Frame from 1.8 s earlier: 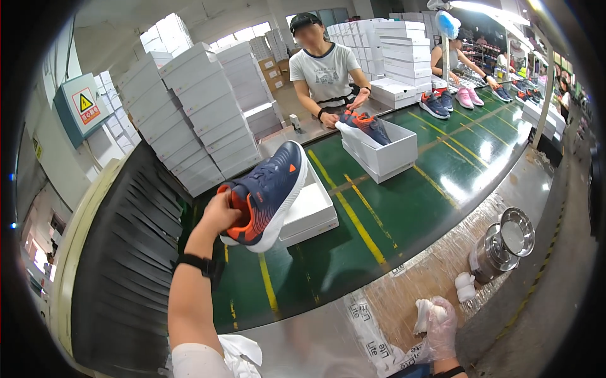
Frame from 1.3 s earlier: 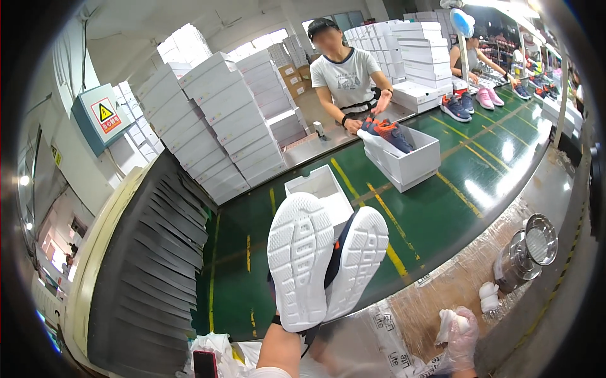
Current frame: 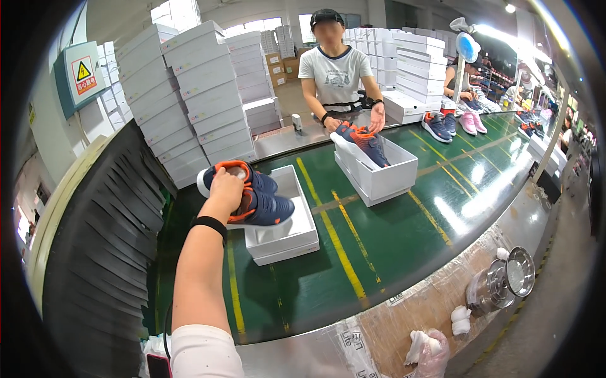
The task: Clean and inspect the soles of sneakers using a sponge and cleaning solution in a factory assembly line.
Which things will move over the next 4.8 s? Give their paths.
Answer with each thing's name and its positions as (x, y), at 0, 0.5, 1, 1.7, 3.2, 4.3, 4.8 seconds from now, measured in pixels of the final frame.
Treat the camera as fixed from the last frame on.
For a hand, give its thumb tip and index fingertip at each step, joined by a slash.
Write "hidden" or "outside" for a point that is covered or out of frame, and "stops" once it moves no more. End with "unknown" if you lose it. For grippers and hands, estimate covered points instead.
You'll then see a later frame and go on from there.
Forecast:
pair of navy and orange sneakers: (248, 197) (263, 213) (226, 235) stops
white cleaning sponge: (418, 346) (420, 346) (420, 335) (423, 334) (424, 333) (428, 331) (429, 330)
left hand: (235, 196)/(234, 194) (258, 215)/(251, 204) (380, 370)/(383, 367) outside outside outside outside
right hand: (428, 342)/(430, 333) (428, 342)/(428, 333) (425, 334)/(431, 326) (428, 332)/(433, 324) (429, 331)/(434, 323) (433, 329)/(438, 321) (435, 328)/(440, 320)

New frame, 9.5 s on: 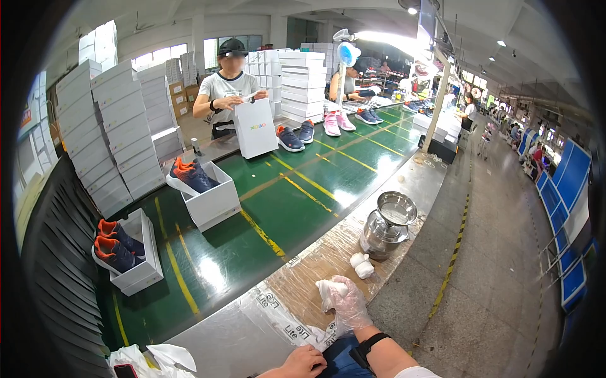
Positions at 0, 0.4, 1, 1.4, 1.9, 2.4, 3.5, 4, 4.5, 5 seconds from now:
white cleaning sponge: (328, 293) (328, 291) (330, 287) (333, 285) (334, 284) (336, 281) (342, 274) (345, 272) stops
right hand: (332, 291)/(336, 281) (334, 289)/(337, 280) (336, 286)/(340, 277) (338, 284)/(342, 274) (340, 282)/(344, 272) (341, 279)/(344, 270) (347, 272)/(350, 264) (349, 270)/(352, 262) stops

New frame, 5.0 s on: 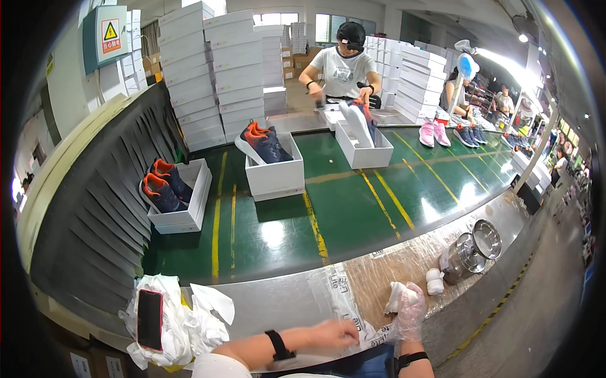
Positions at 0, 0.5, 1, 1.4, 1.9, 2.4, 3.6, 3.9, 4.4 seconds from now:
pair of navy and orange sneakers: (263, 145) (263, 145) (263, 145) (263, 145) (290, 204) (285, 206) (346, 295) (340, 298) (338, 296)
open white shoebox: (276, 172) (276, 172) (273, 169) (291, 190) (304, 225) stops
white cleaning sponge: (397, 297) (399, 299) (402, 301) (400, 298) (399, 297) (400, 297) (365, 325) (413, 298) (408, 293)
left hand: (353, 341)/(354, 338) (269, 192)/(267, 164) (271, 186)/(266, 175) (296, 221)/(289, 209) (285, 199)/(279, 190) (259, 219)/(259, 199) (320, 280)/(336, 288) (312, 282)/(327, 287) (314, 279)/(331, 284)
right hand: (402, 294)/(408, 287) (406, 295)/(412, 289) (408, 294)/(409, 293) (406, 293)/(412, 287) (403, 292)/(410, 286) (403, 295)/(411, 289) (369, 340)/(370, 330) (407, 303)/(408, 297) (399, 303)/(404, 298)

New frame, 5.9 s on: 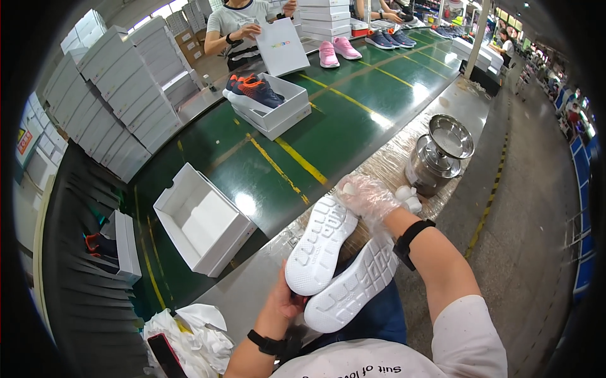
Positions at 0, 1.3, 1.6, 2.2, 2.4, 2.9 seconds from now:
pair of navy and orange sneakers: (338, 265) (342, 257) (340, 269) (293, 225) (209, 206) (151, 230)
white cleaning sponge: (345, 189) (354, 189) (302, 235) (396, 243) (386, 247) (372, 249)
left hand: (283, 257)/(311, 262) (295, 251)/(319, 254) (299, 247)/(318, 250) (237, 240)/(262, 226) (177, 237)/(188, 228) (160, 264)/(143, 244)
right hand: (339, 201)/(341, 196) (346, 194)/(348, 191) (303, 245)/(294, 233) (402, 239)/(404, 225) (392, 241)/(395, 231) (377, 242)/(380, 229)

